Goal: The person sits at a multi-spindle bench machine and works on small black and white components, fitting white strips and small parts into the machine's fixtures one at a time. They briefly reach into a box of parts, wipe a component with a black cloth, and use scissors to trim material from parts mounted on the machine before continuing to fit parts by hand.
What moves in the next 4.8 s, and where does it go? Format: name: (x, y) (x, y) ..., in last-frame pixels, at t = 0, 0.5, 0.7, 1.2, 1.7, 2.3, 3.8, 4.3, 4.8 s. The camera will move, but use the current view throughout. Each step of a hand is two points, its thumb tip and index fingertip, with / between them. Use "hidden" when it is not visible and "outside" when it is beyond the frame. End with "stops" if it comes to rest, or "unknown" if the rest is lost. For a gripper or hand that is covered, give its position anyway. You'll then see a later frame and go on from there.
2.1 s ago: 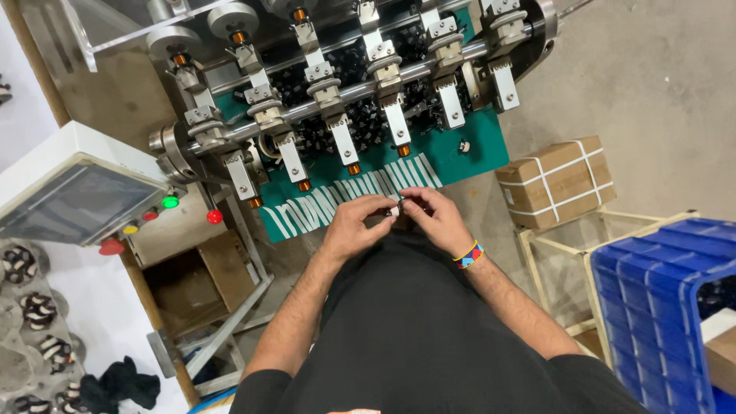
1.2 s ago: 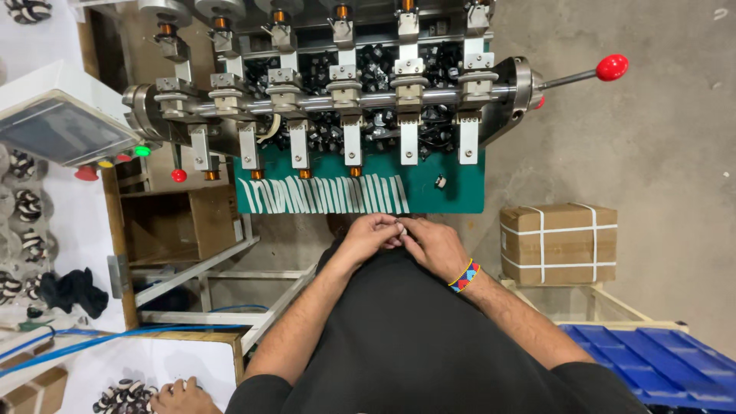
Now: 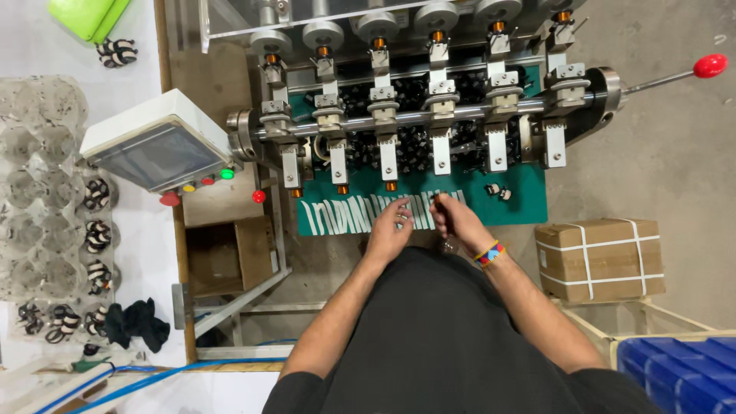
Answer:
copper coil on black bobbin: (437, 199) (409, 211) (421, 220) (473, 216) (430, 219) (426, 217) (490, 226) (480, 222) (498, 201)
white tape strip: (468, 207) (468, 207) (468, 207) (468, 207) (468, 207) (432, 210) (479, 227) hidden hidden
left hand: (413, 217)/(409, 196) (411, 223)/(412, 204) (416, 227)/(422, 209) (458, 227)/(456, 209) (424, 233)/(415, 214) (424, 231)/(426, 202) (474, 244)/(480, 212) (471, 228)/(467, 215) (386, 167)/(356, 160)
right hand: (444, 196)/(436, 214) (431, 242)/(423, 248) (436, 248)/(431, 251) (460, 243)/(455, 245) (458, 195)/(455, 180) (433, 227)/(434, 210) (483, 225)/(476, 217) (488, 243)/(482, 218) (489, 201)/(494, 195)

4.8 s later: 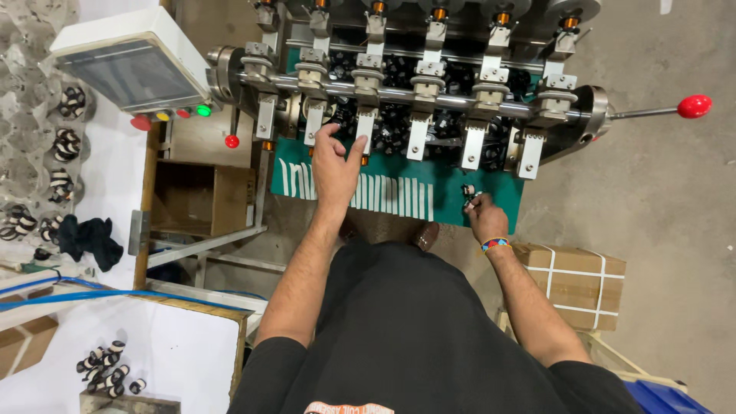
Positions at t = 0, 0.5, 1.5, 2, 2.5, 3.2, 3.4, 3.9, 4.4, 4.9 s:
copper coil on black bobbin: (363, 160) (363, 162) (374, 202) (422, 232) (427, 209) (376, 214) (362, 208) (385, 209) (392, 202) (420, 217)
white tape strip: (430, 202) (430, 202) (430, 202) (430, 202) (430, 202) (430, 202) (422, 202) (396, 213) (403, 219) (413, 221)
left hand: (366, 143)/(338, 129) (385, 194)/(384, 195) (378, 219)/(384, 195) (414, 238)/(418, 219) (419, 223)/(419, 202) (377, 225)/(377, 207) (369, 221)/(367, 202) (378, 224)/(388, 201) (393, 212)/(397, 193) (402, 219)/(411, 210)
right hand: (466, 202)/(472, 198) (379, 164)/(368, 173) (399, 209)/(396, 226) (438, 212)/(437, 217) (432, 225)/(433, 230) (430, 189)/(433, 182) (422, 203)/(424, 202) (388, 215)/(393, 201) (421, 225)/(420, 224) (436, 223)/(437, 219)

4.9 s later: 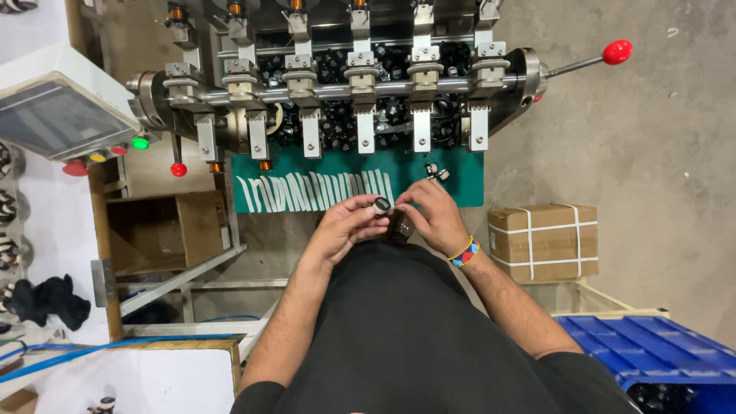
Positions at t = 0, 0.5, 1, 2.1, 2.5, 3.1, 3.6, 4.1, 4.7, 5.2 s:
copper coil on black bobbin: (382, 206) (366, 213) (344, 219) (401, 185) (417, 175) stops
copper coil on black bobbin: (266, 166) (266, 166) (266, 166) (266, 166) (266, 166) (281, 212) (308, 188) (363, 186) (334, 204) (337, 194)
white tape strip: (388, 185) (388, 185) (388, 185) (388, 185) (388, 185) (388, 185) (388, 185) (388, 185) (388, 185) (348, 222)
left hand: (368, 210)/(377, 198) (365, 222)/(369, 200) (351, 229)/(352, 188) (265, 145)/(259, 141) (287, 172)/(293, 175) (281, 229)/(281, 206) (319, 198)/(317, 177) (362, 196)/(363, 177) (339, 218)/(332, 199) (341, 211)/(344, 192)
right hand: (402, 207)/(402, 203) (389, 207)/(388, 190) (359, 218)/(361, 212) (399, 189)/(402, 173) (328, 197)/(325, 186) (308, 200)/(311, 224) (334, 222)/(333, 226) (362, 221)/(366, 223) (379, 177)/(381, 174) (349, 202)/(349, 185)

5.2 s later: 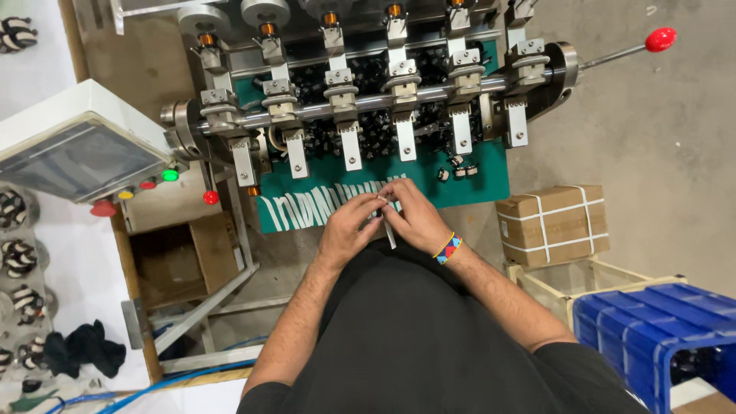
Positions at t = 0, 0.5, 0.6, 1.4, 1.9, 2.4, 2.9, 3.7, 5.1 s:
copper coil on black bobbin: (383, 204) (370, 225) (362, 229) (370, 218) (444, 185) stops
copper coil on black bobbin: (253, 191) (253, 191) (253, 191) (253, 191) (253, 191) (253, 191) (290, 242) (333, 212) (359, 214)
white tape strip: (389, 229) (369, 225) (359, 230) hidden hidden hidden hidden hidden hidden
white tape strip: (406, 191) (406, 191) (406, 191) (406, 191) (406, 191) (406, 191) (406, 191) (406, 191) (376, 222)
left hand: (380, 219)/(382, 199) (357, 224)/(369, 215) (353, 230)/(369, 222) (375, 222)/(376, 209) (255, 160)/(236, 152) (279, 195)/(286, 197) (300, 254)/(300, 228) (341, 220)/(340, 198) (367, 218)/(365, 199)
right hand: (386, 209)/(384, 192) (388, 225)/(384, 219) (376, 226)/(377, 216) (379, 235)/(374, 210) (437, 187)/(448, 176) (274, 199)/(277, 189) (315, 218)/(327, 243) (344, 238)/(349, 238) (384, 242)/(385, 232)

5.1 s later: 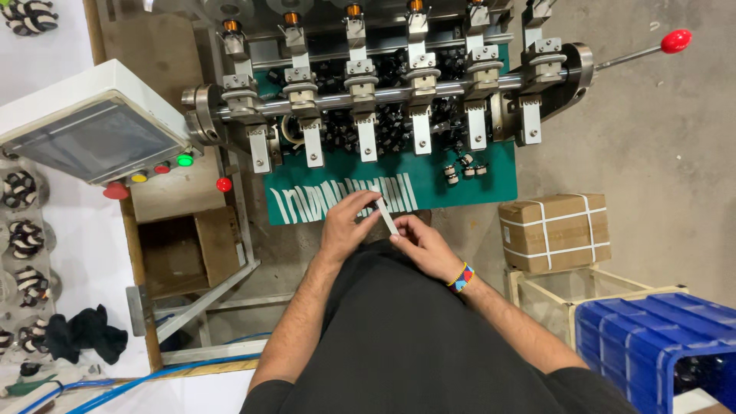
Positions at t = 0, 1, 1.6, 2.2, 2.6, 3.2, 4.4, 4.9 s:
copper coil on black bobbin: (373, 205) (317, 214) (348, 234) (376, 211) (417, 205) (453, 211) hidden hidden
white tape strip: (386, 216) (335, 218) (350, 233) hidden hidden hidden hidden hidden
left hand: (378, 212)/(376, 193) (328, 219)/(323, 198) (351, 236)/(360, 220) (379, 221)/(374, 184) (413, 211)/(410, 203) (416, 204)/(414, 207) (403, 147)/(370, 114) (393, 160)/(387, 134)
right hand: (393, 237)/(393, 227) (349, 233)/(354, 234) (363, 213)/(368, 199) (386, 211)/(385, 203) (422, 215)/(418, 198) (442, 221)/(444, 204) (464, 260)/(466, 260) (462, 263)/(462, 262)

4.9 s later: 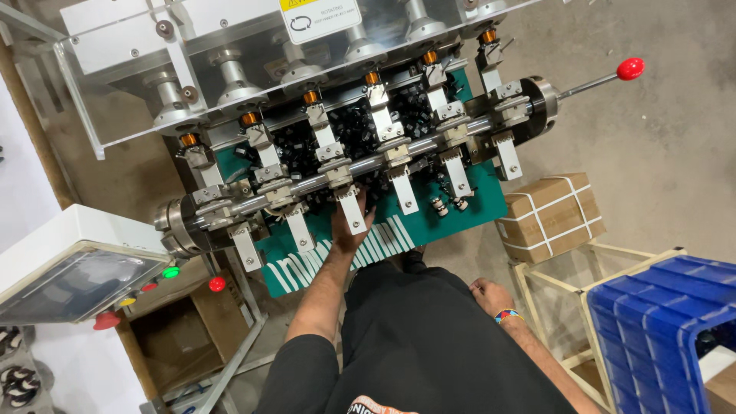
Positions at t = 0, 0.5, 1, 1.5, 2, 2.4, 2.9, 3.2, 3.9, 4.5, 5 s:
handful of black bobbins: hidden hidden hidden (350, 248) (363, 250) (368, 246) (385, 245) (418, 244) (424, 234) (416, 230) (398, 244)
empty black bobbin: hidden hidden hidden hidden (390, 230) (401, 227) (408, 231) (459, 215) (490, 187) (494, 182) (494, 182)
left hand: (378, 204)/(366, 181) (367, 204)/(369, 183) (369, 207)/(364, 187) (353, 221)/(368, 213) (361, 227)/(379, 222) (369, 232)/(381, 216) (391, 221)/(406, 224) (424, 228)/(430, 223) (431, 228)/(421, 210) (424, 221)/(419, 210) (401, 227)/(395, 233)
right hand: (468, 284)/(467, 282) (456, 283)/(457, 281) (446, 276)/(450, 275) (371, 224)/(365, 212) (373, 231)/(382, 214) (391, 227)/(395, 217) (398, 241)/(405, 217) (446, 219)/(445, 208) (474, 192)/(460, 193) (440, 213)/(435, 206) (438, 199)/(429, 199)

